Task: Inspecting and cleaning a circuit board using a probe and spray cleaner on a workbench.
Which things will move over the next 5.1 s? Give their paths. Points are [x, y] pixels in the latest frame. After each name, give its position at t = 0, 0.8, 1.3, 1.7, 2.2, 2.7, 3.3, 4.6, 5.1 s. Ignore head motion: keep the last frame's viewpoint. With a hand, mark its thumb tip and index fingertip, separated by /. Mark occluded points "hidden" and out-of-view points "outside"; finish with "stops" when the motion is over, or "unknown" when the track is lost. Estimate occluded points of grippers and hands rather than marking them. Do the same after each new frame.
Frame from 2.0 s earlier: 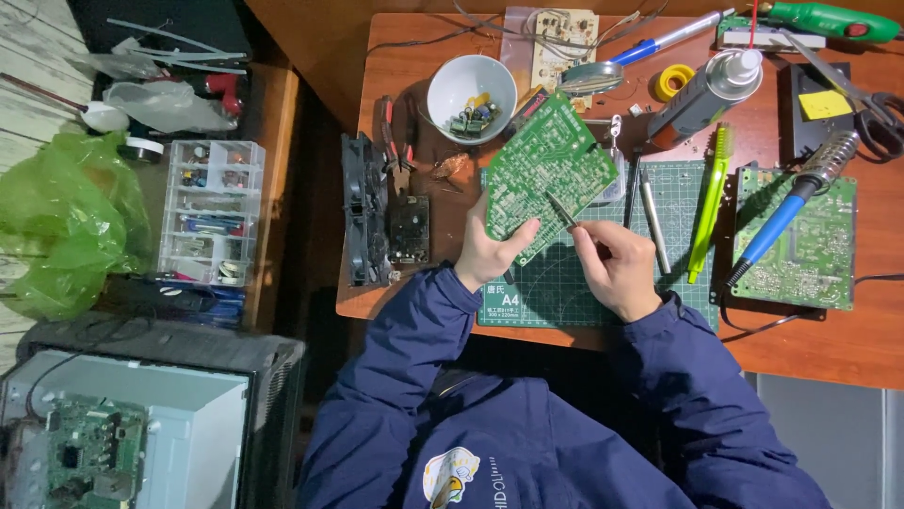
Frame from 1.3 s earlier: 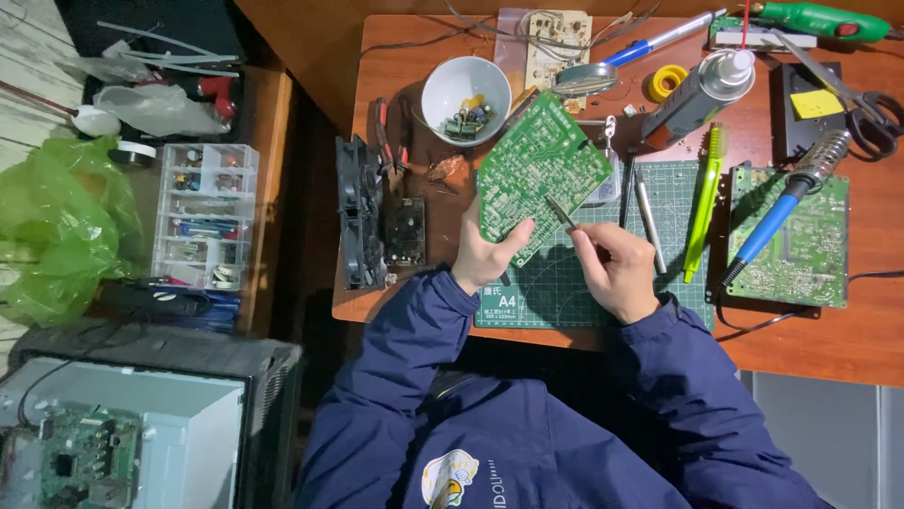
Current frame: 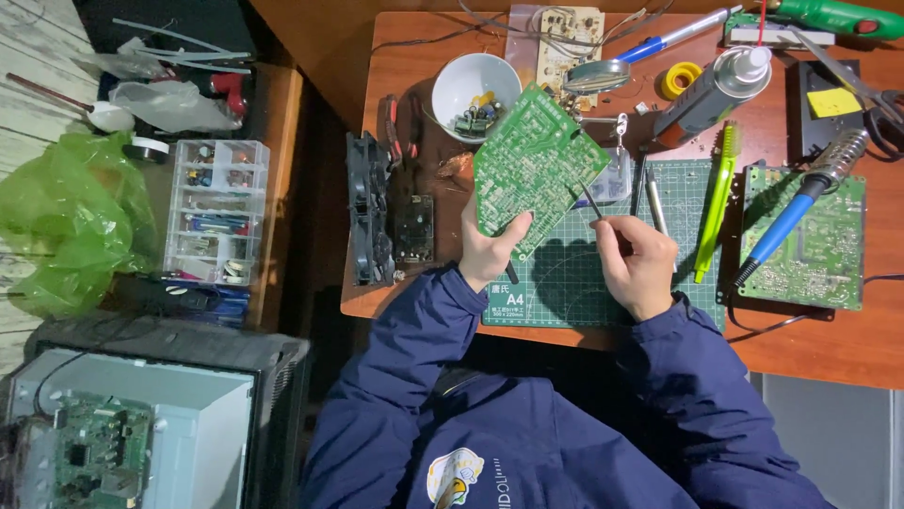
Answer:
left hand: [537, 213]/[510, 167] [530, 215]/[515, 171] [530, 213]/[513, 170] [532, 213]/[502, 171] [524, 221]/[497, 185] [536, 217]/[508, 176] [539, 217]/[494, 174] [525, 213]/[526, 185] [533, 219]/[507, 176]

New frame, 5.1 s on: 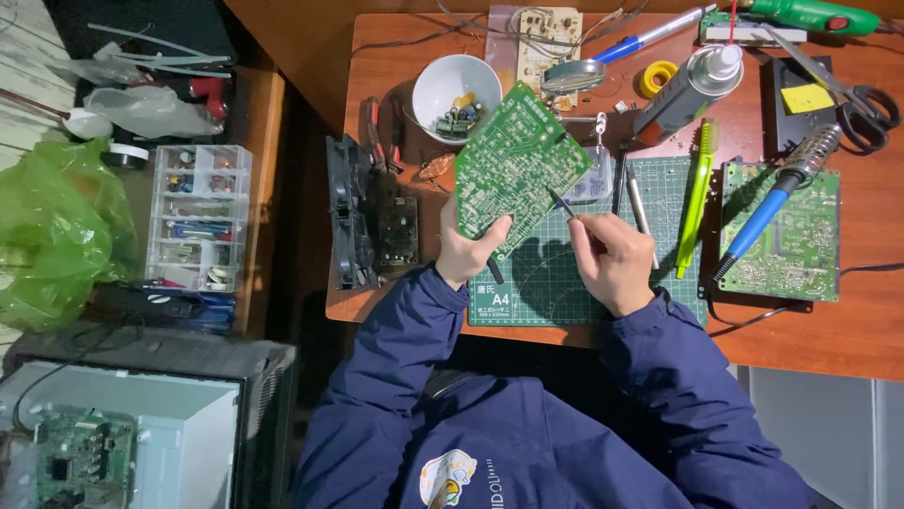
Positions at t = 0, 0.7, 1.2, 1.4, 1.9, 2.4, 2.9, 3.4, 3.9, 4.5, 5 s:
green circuit board with cut corner: [518, 168] [507, 163] [516, 166] [508, 163] [516, 173] [547, 191] [548, 194] [549, 192] [557, 194] [537, 178] [525, 166]
red-handled metal tweezers probe: [568, 211] [573, 212] [573, 210] [574, 211] [585, 210] [639, 188] [641, 192] [636, 193] [635, 191] [639, 203] [612, 215]
left hand: [513, 218]/[487, 176] [499, 211]/[478, 169] [510, 213]/[480, 173] [505, 216]/[479, 171] [520, 220]/[483, 171] [526, 236]/[514, 182] [523, 230]/[521, 187] [518, 233]/[514, 188] [538, 243]/[538, 198] [522, 229]/[510, 184] [511, 210]/[474, 174]
right hand: [577, 222]/[570, 227] [578, 222]/[572, 227] [578, 220]/[570, 226] [580, 221]/[571, 226] [586, 221]/[577, 225] [580, 220]/[609, 194] [590, 222]/[611, 192] [577, 226]/[610, 177] [573, 224]/[617, 176] [595, 217]/[620, 188] [576, 224]/[563, 235]

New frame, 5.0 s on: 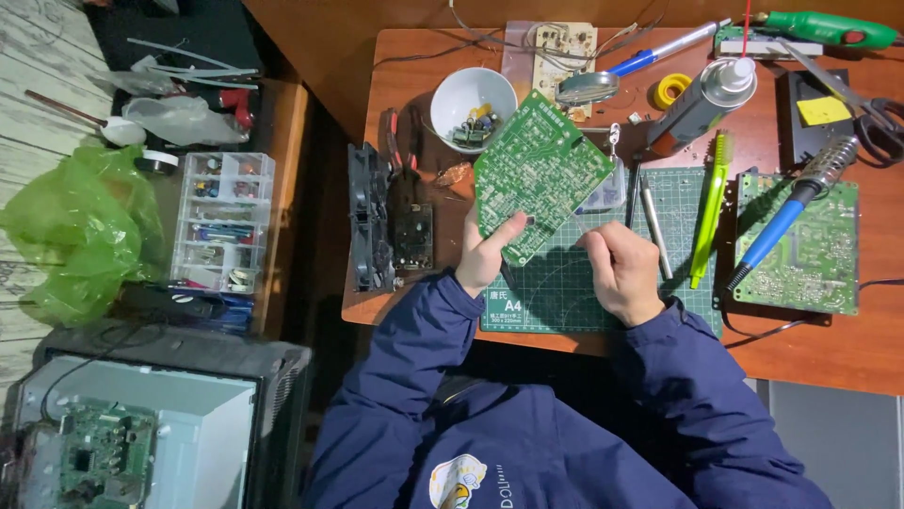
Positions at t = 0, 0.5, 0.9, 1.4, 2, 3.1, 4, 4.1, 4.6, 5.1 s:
green circuit board with cut corner: [540, 175] [557, 188] [563, 189] [539, 174] [529, 170] [501, 162] [517, 167] [519, 166] [515, 166] [521, 171]
red-handled metal tweezers probe: [625, 224] [600, 235] [598, 242] [585, 237] [569, 229] [577, 222] [577, 237] [583, 236] [585, 270] [585, 270]
left hand: [525, 218]/[490, 183] [542, 224]/[512, 181] [555, 220]/[515, 185] [544, 205]/[498, 173] [533, 215]/[489, 173] [519, 211]/[461, 176] [499, 204]/[472, 166] [495, 199]/[470, 165] [507, 215]/[486, 168] [520, 224]/[500, 175]
right hand: [590, 232]/[576, 244] [585, 237]/[588, 256] [586, 236]/[585, 251] [583, 233]/[586, 262] [580, 238]/[574, 236] [599, 234]/[584, 223] [600, 243]/[593, 235] [603, 241]/[599, 229] [669, 148]/[749, 109] [669, 101]/[744, 80]

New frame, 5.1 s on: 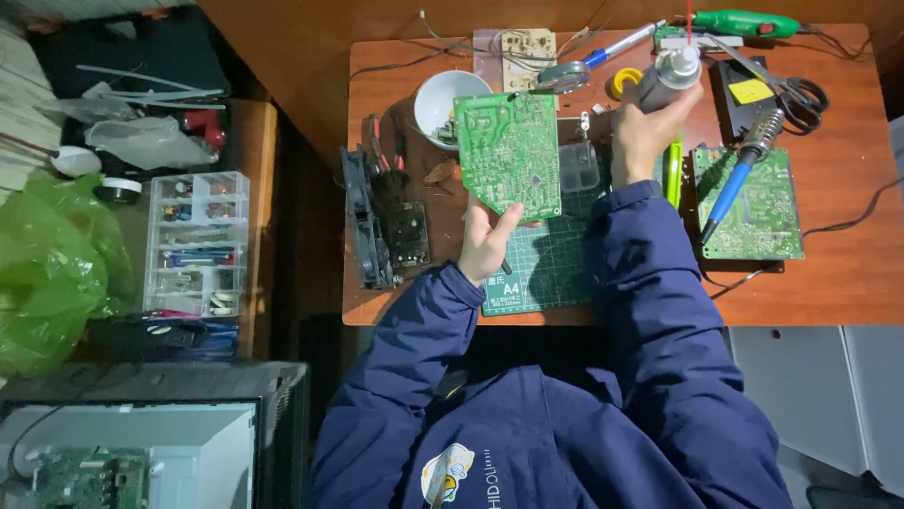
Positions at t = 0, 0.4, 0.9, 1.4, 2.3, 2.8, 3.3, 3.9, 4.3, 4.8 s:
spray can with red straw: [664, 82] [683, 147] [619, 247] [615, 256] [615, 264] [601, 260] [610, 265] [629, 268] stops
left hand: [515, 204]/[490, 162] [508, 201]/[490, 173] [529, 205]/[505, 166] [524, 206]/[499, 166] [496, 203]/[483, 187] [511, 203]/[492, 183] [506, 195]/[496, 181] [511, 197]/[499, 178] [504, 201]/[495, 188] [510, 198]/[499, 182]
right hand: [627, 87]/[687, 63] [655, 152]/[720, 113] [588, 257]/[655, 192] [585, 261]/[609, 215] [594, 269]/[602, 228] [585, 267]/[587, 228] [592, 269]/[595, 233] [611, 273]/[616, 233] stops

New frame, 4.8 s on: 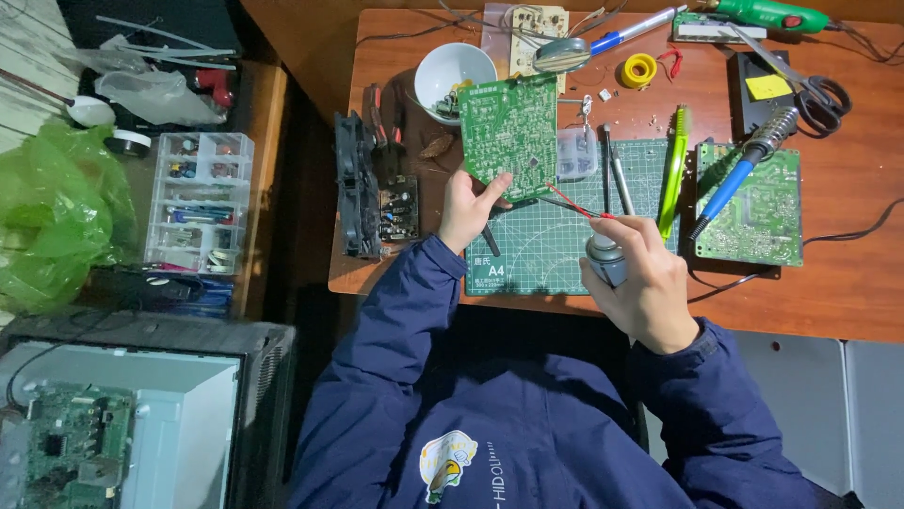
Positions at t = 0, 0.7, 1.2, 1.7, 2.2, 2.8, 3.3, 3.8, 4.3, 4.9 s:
spray can with red straw: [606, 259] [607, 260] [601, 250] [588, 251] [585, 262] [590, 267] [645, 238] [697, 126] [690, 116] [680, 125]
right hand: [585, 262]/[595, 221] [591, 264]/[597, 223] [584, 253]/[590, 210] [571, 257]/[576, 214] [567, 267]/[571, 227] [571, 272]/[576, 230] [631, 231]/[662, 186] [672, 129]/[730, 90] [673, 113]/[724, 78] [588, 194]/[606, 169]

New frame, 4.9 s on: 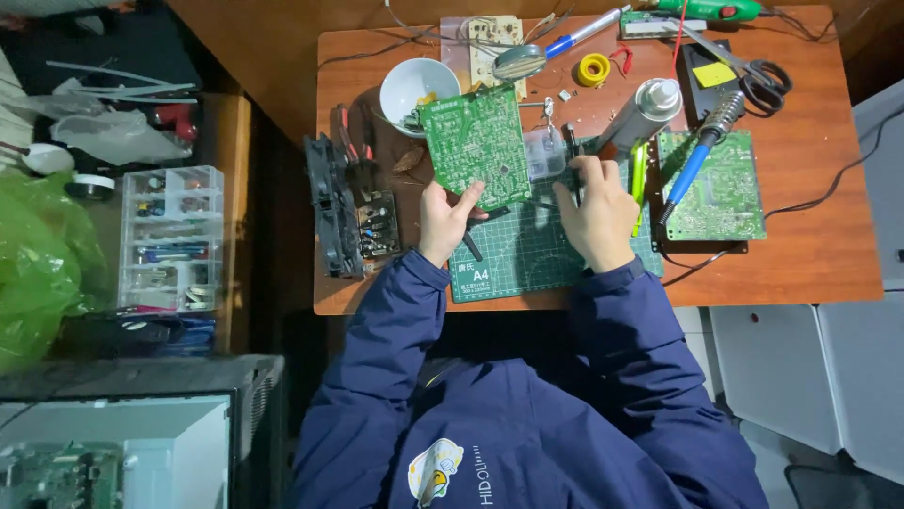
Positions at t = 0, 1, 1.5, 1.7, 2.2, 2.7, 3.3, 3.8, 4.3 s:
red-handled metal tweezers probe: [544, 205] [544, 205] [557, 198] [533, 220] stops
thin black brush: [573, 167] [570, 156] [579, 154] [586, 146] [566, 146] [578, 207] [568, 221] [556, 208] [555, 209]
left hand: [477, 181]/[469, 170] [476, 189]/[467, 182] [477, 188]/[467, 179] [476, 192]/[466, 185] [474, 190]/[464, 182] [479, 189]/[468, 181] [479, 192]/[469, 190] stops
right hand: [560, 192]/[574, 167] [566, 183]/[578, 177] [578, 183]/[587, 186] [586, 170]/[591, 173] [585, 174]/[566, 151] [568, 197]/[560, 220] [557, 209]/[540, 221] [543, 192]/[525, 205] [538, 194]/[527, 208]

